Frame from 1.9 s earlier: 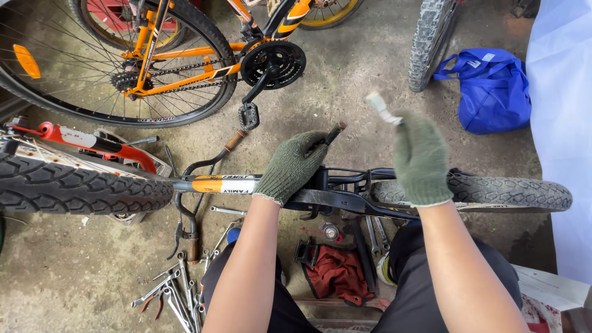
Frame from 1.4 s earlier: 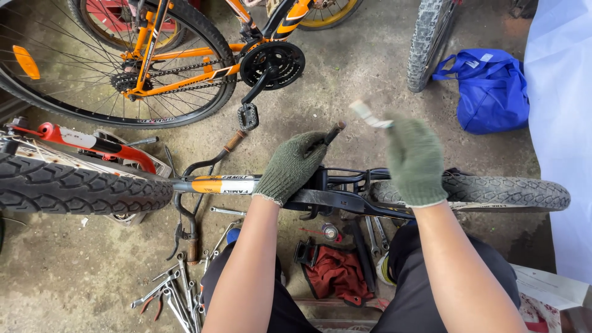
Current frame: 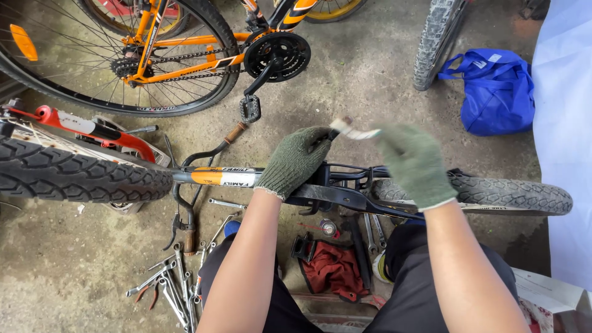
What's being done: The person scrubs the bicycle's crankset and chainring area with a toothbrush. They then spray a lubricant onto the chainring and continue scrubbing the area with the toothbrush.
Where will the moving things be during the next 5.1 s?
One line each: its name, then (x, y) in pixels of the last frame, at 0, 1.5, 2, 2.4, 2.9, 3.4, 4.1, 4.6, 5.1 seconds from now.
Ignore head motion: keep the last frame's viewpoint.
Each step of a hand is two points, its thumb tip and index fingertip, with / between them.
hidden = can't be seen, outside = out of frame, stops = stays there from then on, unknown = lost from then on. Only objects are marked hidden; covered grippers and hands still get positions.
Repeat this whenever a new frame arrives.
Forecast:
white and teal toothbrush: (356, 134) (371, 123) (377, 119) (367, 132) (416, 102) (367, 133) (356, 137) (356, 142) (372, 140)
left hand: (329, 144)/(332, 136) (328, 145)/(330, 137) (327, 144)/(331, 134) (329, 144)/(332, 134) (326, 146)/(329, 135) (329, 143)/(331, 134) (308, 128)/(311, 119) (315, 130)/(317, 123) (318, 125)/(323, 118)
right hand: (373, 141)/(369, 125) (388, 133)/(385, 123) (394, 129)/(391, 115) (386, 139)/(384, 125) (434, 115)/(429, 103) (392, 136)/(392, 120) (379, 149)/(378, 138) (377, 150)/(380, 138) (388, 148)/(390, 134)

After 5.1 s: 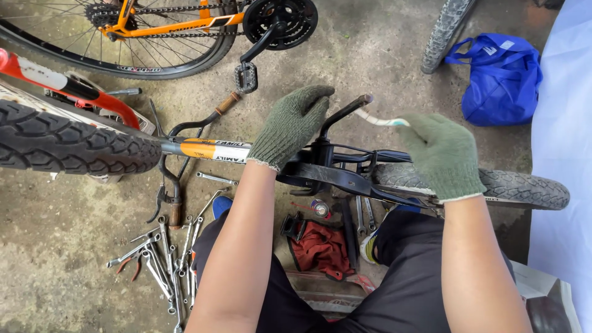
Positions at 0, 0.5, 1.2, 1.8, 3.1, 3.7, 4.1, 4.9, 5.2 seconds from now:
white and teal toothbrush: (379, 121) (367, 119) (364, 114) (357, 128) (349, 124) (389, 95) (397, 83) (350, 109) (351, 102)
black bicycle crank arm without pedal: (343, 112) (343, 112) (343, 112) (343, 112) (343, 112) (343, 112) (354, 106) (313, 118) (321, 117)
left hand: (326, 100)/(330, 93) (341, 86)/(345, 86) (332, 78)/(333, 81) (334, 77)/(333, 83) (328, 80)/(330, 79) (346, 97)/(350, 92) (363, 116)/(366, 104) (312, 111)/(309, 94) (322, 108)/(318, 100)
right hand: (395, 131)/(398, 116) (387, 125)/(388, 115) (384, 127)/(385, 113) (381, 136)/(381, 123) (372, 137)/(376, 125) (410, 114)/(411, 99) (401, 108)/(397, 108) (365, 128)/(359, 120) (357, 127)/(357, 117)

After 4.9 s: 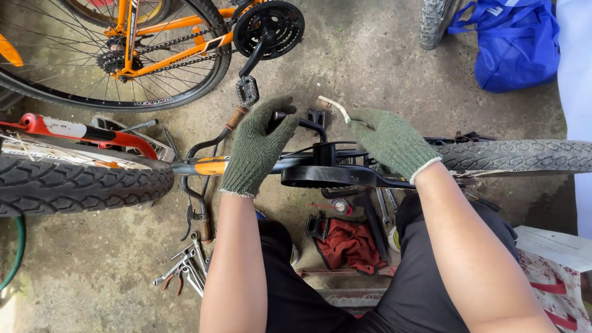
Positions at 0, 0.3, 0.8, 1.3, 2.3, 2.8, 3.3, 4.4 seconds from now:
white and teal toothbrush: (339, 107) (339, 100) (339, 98) (342, 97) (330, 105) (362, 95) (336, 149) (357, 122)
black bicycle crank arm without pedal: (303, 122) (310, 120) (318, 118) (310, 112) stops
left hand: (297, 117)/(293, 100) (306, 113)/(302, 105) (316, 103)/(312, 96) (309, 98)/(297, 82) (288, 101)/(289, 82) (300, 94)/(302, 82) (299, 95)/(301, 84) (301, 98)/(299, 79)
right hand: (356, 124)/(351, 117) (347, 125)/(349, 114) (350, 123)/(347, 110) (359, 122)/(353, 109) (345, 131)/(339, 117) (355, 130)/(362, 124) (338, 190)/(349, 146) (353, 171)/(362, 121)

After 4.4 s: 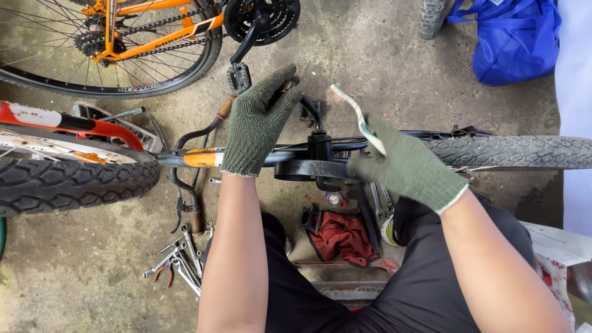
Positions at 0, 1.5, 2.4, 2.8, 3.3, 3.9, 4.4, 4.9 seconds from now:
white and teal toothbrush: (358, 116) (338, 120) (344, 105) (343, 112) (325, 113) (339, 127) (346, 125) (346, 124)
black bicycle crank arm without pedal: (307, 105) (299, 102) (293, 110) stops
left hand: (299, 91)/(297, 70) (289, 99)/(288, 77) (263, 110)/(259, 91) (258, 110)/(254, 92) (260, 108)/(255, 90) (264, 111)/(260, 95) stops
right hand: (353, 167)/(363, 115) (349, 141)/(345, 127) (365, 126)/(350, 108) (365, 130)/(363, 114) (343, 134)/(339, 121) (364, 128)/(355, 118) (376, 129)/(364, 121) (374, 126)/(363, 113)

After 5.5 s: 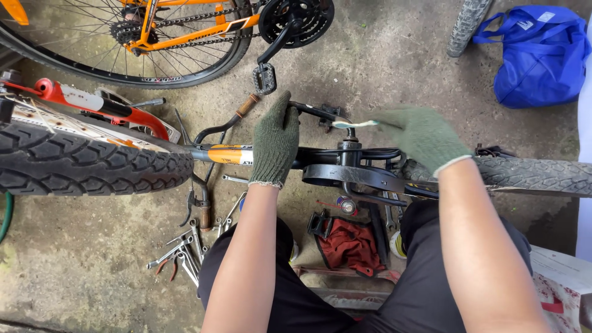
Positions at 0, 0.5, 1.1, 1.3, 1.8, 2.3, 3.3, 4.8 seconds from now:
white and teal toothbrush: (356, 124) (330, 116) (323, 112) (347, 120) (330, 115) (351, 123) (385, 149) (372, 203)
black bicycle crank arm without pedal: (318, 112) (319, 111) (317, 108) (314, 111) (313, 109) (316, 112) (337, 133) (337, 133)
left hand: (288, 109)/(287, 91) (288, 113)/(287, 89) (289, 117)/(289, 91) (290, 118)/(290, 91) (289, 117)/(290, 92) (290, 115)/(290, 95) (336, 179)/(328, 152) (367, 231)/(366, 223)
right hand: (381, 125)/(373, 116) (354, 117)/(349, 108) (350, 116)/(345, 101) (374, 125)/(364, 112) (356, 120)/(350, 108) (375, 132)/(366, 119) (405, 166)/(400, 149) (373, 230)/(371, 215)

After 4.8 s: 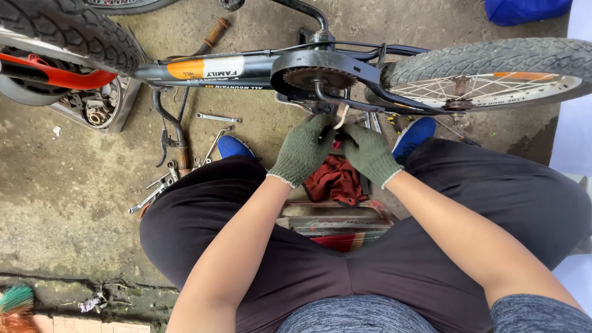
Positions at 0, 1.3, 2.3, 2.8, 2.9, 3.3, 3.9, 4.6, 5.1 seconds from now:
white and teal toothbrush: (342, 116) (378, 136) outside outside outside outside outside outside outside
lubricant spray can with red straw: hidden hidden (409, 27) (381, 52) (380, 55) (375, 48) (353, 20) (338, 18) (353, 12)
black bicycle crank arm without pedal: (298, 6) (298, 6) (298, 6) outside outside outside outside outside outside
left hand: (333, 131)/(332, 124) (358, 147)/(365, 138) outside outside outside outside outside (235, 2)/outside outside
right hand: (344, 143)/(341, 129) (338, 153)/(338, 131) outside (359, 47)/outside (360, 51)/outside (352, 35)/outside (335, 2)/outside outside outside

